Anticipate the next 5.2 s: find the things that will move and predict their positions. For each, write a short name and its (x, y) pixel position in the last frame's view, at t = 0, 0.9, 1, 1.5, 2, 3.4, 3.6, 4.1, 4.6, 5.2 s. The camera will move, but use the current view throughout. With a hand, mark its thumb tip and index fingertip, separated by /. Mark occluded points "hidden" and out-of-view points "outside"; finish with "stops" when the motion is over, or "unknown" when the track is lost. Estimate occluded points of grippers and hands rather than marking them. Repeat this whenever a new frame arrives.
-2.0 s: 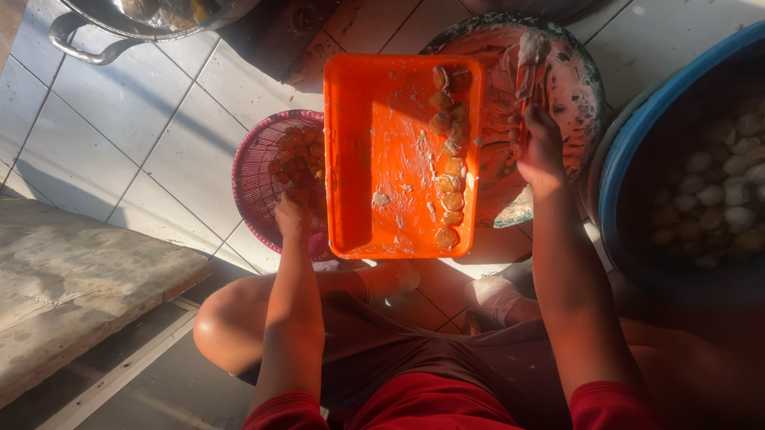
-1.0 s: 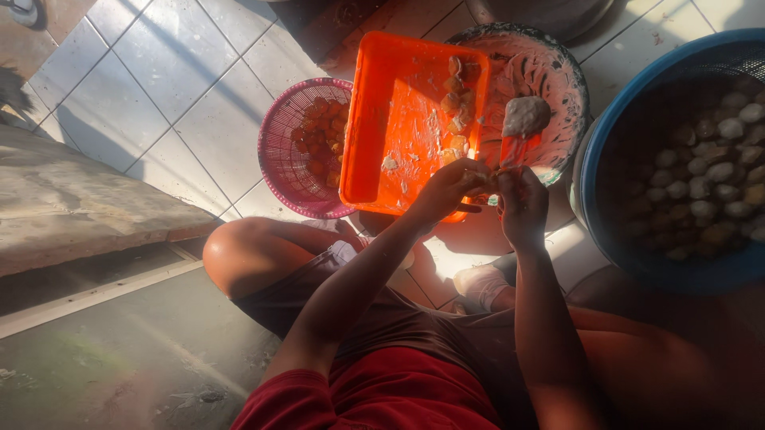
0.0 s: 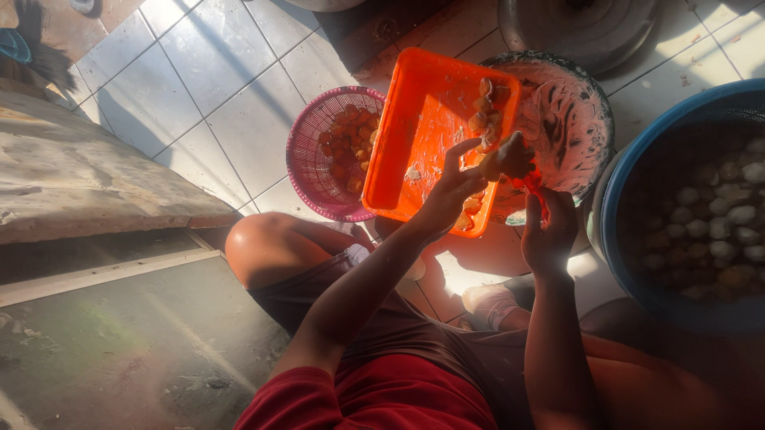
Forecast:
red plastic spatula: (528, 179) (518, 194) (518, 192) (590, 186) (568, 178) (559, 142) (545, 161) (546, 170) (543, 173) (527, 178)
fried tofu piece: (491, 165) (480, 168) (483, 168) (458, 159) (468, 140) stops
fried tofu piece: hidden hidden hidden hidden hidden (341, 148) (429, 140) (516, 192) (517, 192) (503, 147)
left hand: (485, 180)/(478, 142) (479, 168)/(483, 149) (488, 173)/(486, 153) (464, 166)/(457, 149) (420, 128)/(409, 111) (346, 147)/(341, 145) (418, 136)/(422, 135) (511, 201)/(509, 182) (505, 188)/(504, 184) (494, 159)/(485, 138)
right hand: (531, 197)/(532, 189) (527, 212)/(530, 204) (528, 211)/(522, 213) (599, 197)/(569, 205) (568, 188)/(560, 183) (544, 160)/(545, 170) (511, 188)/(522, 184) (516, 189)/(520, 185) (520, 190)/(519, 196) (527, 196)/(521, 193)

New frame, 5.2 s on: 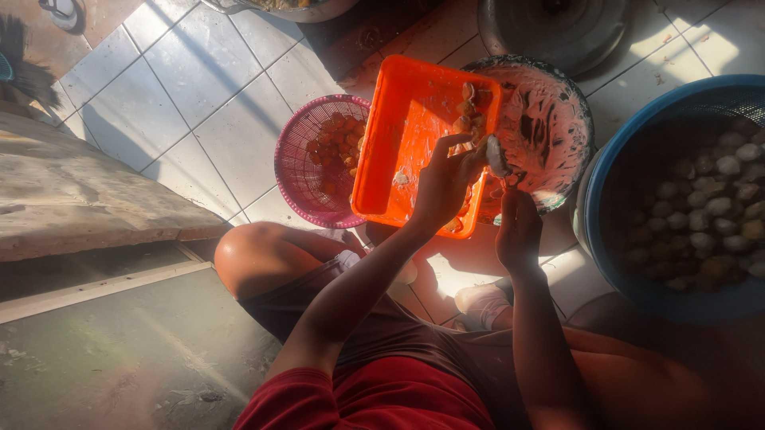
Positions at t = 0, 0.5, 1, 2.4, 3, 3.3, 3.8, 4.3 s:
red plastic spatula: (508, 179) (523, 185) (524, 187) (527, 169) (540, 176) (546, 179) (542, 183) (523, 176)
fried tofu piece: hidden hidden hidden hidden (424, 147) (494, 196) (497, 201) (501, 181)
left hand: (474, 162)/(465, 142) (484, 180)/(475, 139) (480, 173)/(472, 138) (333, 152)/(322, 148) (423, 147)/(416, 144) (503, 194)/(495, 192) (494, 190)/(498, 193) (498, 183)/(503, 160)
right hand: (509, 197)/(503, 194) (520, 200)/(525, 190) (531, 201)/(512, 205) (533, 168)/(517, 176) (525, 183)/(519, 189) (511, 195)/(521, 194) (516, 200)/(518, 196) (520, 196)/(510, 200)

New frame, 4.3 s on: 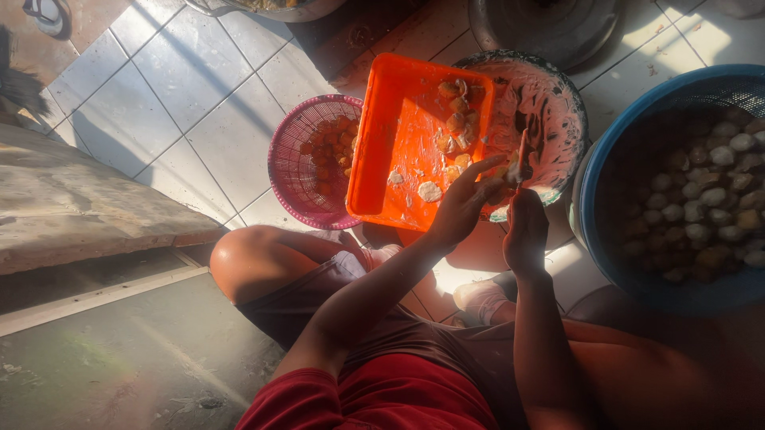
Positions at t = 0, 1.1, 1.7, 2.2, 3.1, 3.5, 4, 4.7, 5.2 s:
red plastic spatula: (521, 177) (514, 198) (539, 188) (551, 188) (528, 128) (528, 110) (509, 168) (543, 183) (543, 188)
fried tofu piece: (500, 182) (471, 151) (452, 165) (445, 160) stops
fried tofu piece: hidden hidden hidden hidden hidden hidden (429, 171) (504, 207) (502, 209)
left hand: (496, 185)/(501, 161) (465, 153)/(470, 142) (458, 178)/(451, 161) (405, 136)/(397, 123) (334, 194)/(328, 197) (333, 189)/(321, 190) (419, 176)/(424, 175) (498, 219)/(498, 194) (492, 209)/(496, 201)
right hand: (519, 198)/(509, 201) (513, 213)/(515, 204) (539, 204)/(527, 217) (555, 191)/(537, 192) (529, 126)/(522, 125) (528, 123)/(521, 122) (486, 196)/(489, 201) (517, 208)/(516, 208) (500, 218)/(510, 204)

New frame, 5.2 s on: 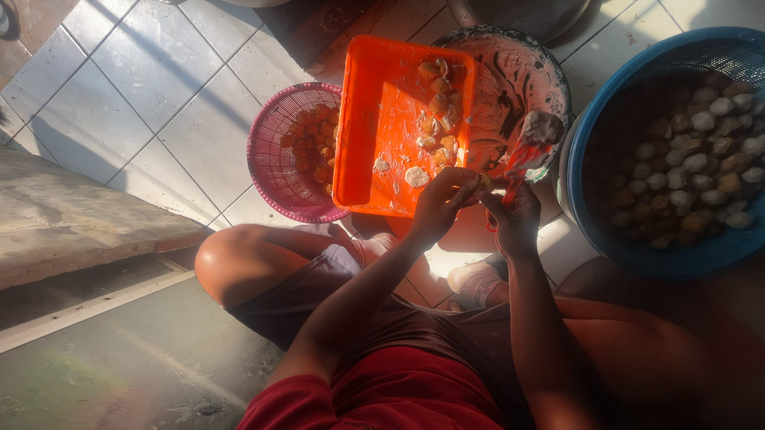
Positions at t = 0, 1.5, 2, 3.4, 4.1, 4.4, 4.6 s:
red plastic spatula: (522, 161) (510, 152) (527, 154) (525, 166) (506, 176) (487, 178) (493, 173)
fried tofu piece: hidden hidden (304, 123) (489, 158) (471, 144) (474, 146) (452, 129)
left hand: (473, 186)/(476, 178) (332, 174)/(313, 153) (318, 122)/(305, 129) (479, 176)/(481, 137) (460, 147)/(465, 125) (475, 159)/(469, 134) (453, 148)/(447, 117)
right hand: (482, 195)/(491, 180) (486, 174)/(489, 171) (501, 183)/(502, 179) (523, 184)/(524, 172) (510, 197)/(514, 183) (491, 198)/(475, 209) (500, 190)/(480, 196)

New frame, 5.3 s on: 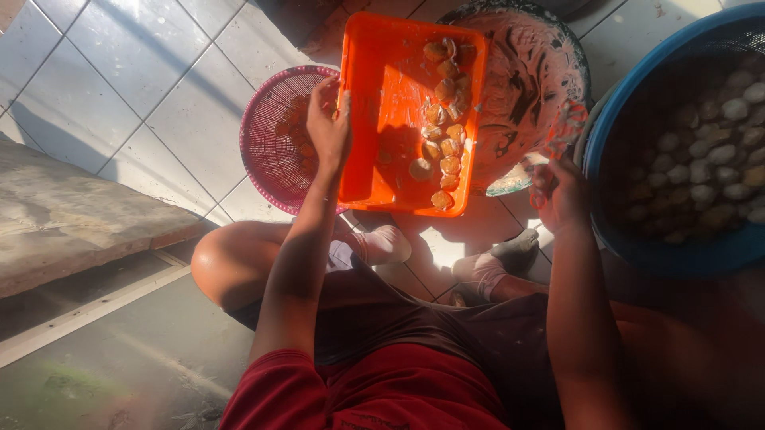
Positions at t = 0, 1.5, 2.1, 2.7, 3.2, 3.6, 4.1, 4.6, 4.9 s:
red plastic spatula: (556, 149) (553, 103) (534, 174) (529, 173) (532, 161) (550, 157) (550, 167) (556, 177) (551, 182)
fried tofu piece: hidden (290, 108) (505, 188) (394, 139) hidden hidden hidden hidden hidden
fried tofu piece: hidden hidden hidden hidden hidden hidden (330, 87) (521, 187) (514, 193)
left hand: (347, 99)/(334, 83) (298, 113)/(296, 106) (490, 185)/(502, 172) (392, 141)/(392, 132) (298, 144)/(285, 150) (315, 149)/(303, 155) (336, 111)/(328, 93) (513, 207)/(511, 184) (503, 191)/(507, 187)
right hand: (553, 157)/(542, 151) (533, 120)/(536, 123) (489, 199)/(505, 180) (491, 203)/(508, 185) (503, 180)/(511, 174) (522, 176)/(531, 169) (522, 186)/(527, 191) (514, 196)/(527, 186) (514, 201)/(524, 194)

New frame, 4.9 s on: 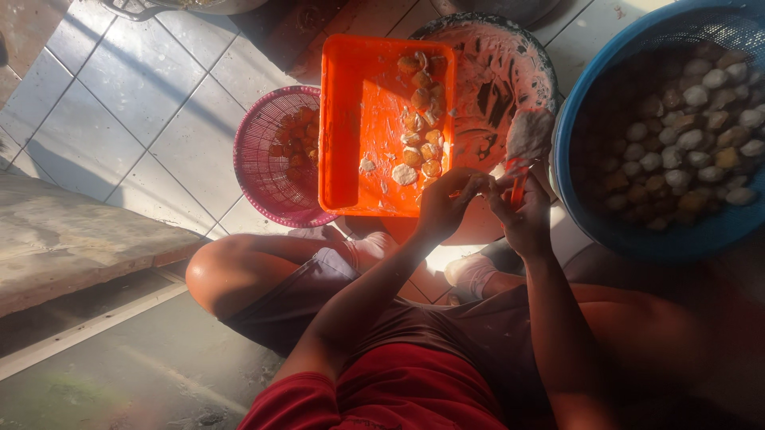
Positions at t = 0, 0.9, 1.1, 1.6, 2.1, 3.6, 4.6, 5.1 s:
red plastic spatula: (520, 170) (493, 180) (492, 174) (518, 173) (500, 177) (493, 132) (500, 93) (474, 133)
fried tofu piece: (489, 184) (458, 160) (468, 159) (463, 153) (463, 132) hidden hidden hidden
fried tofu piece: hidden hidden hidden hidden hidden hidden (295, 155) (454, 161)
left hand: (479, 183)/(483, 180) (462, 156)/(461, 148) (463, 170)/(468, 140) (476, 171)/(466, 141) (457, 142)/(469, 119) (297, 140)/(272, 130) (301, 158)/(288, 159) (450, 156)/(442, 151)
right hand: (488, 191)/(497, 183) (501, 184)/(477, 196) (501, 183)/(489, 183) (510, 185)/(515, 175) (502, 191)/(503, 182) (492, 136)/(487, 136) (500, 107)/(496, 115) (454, 161)/(461, 158)

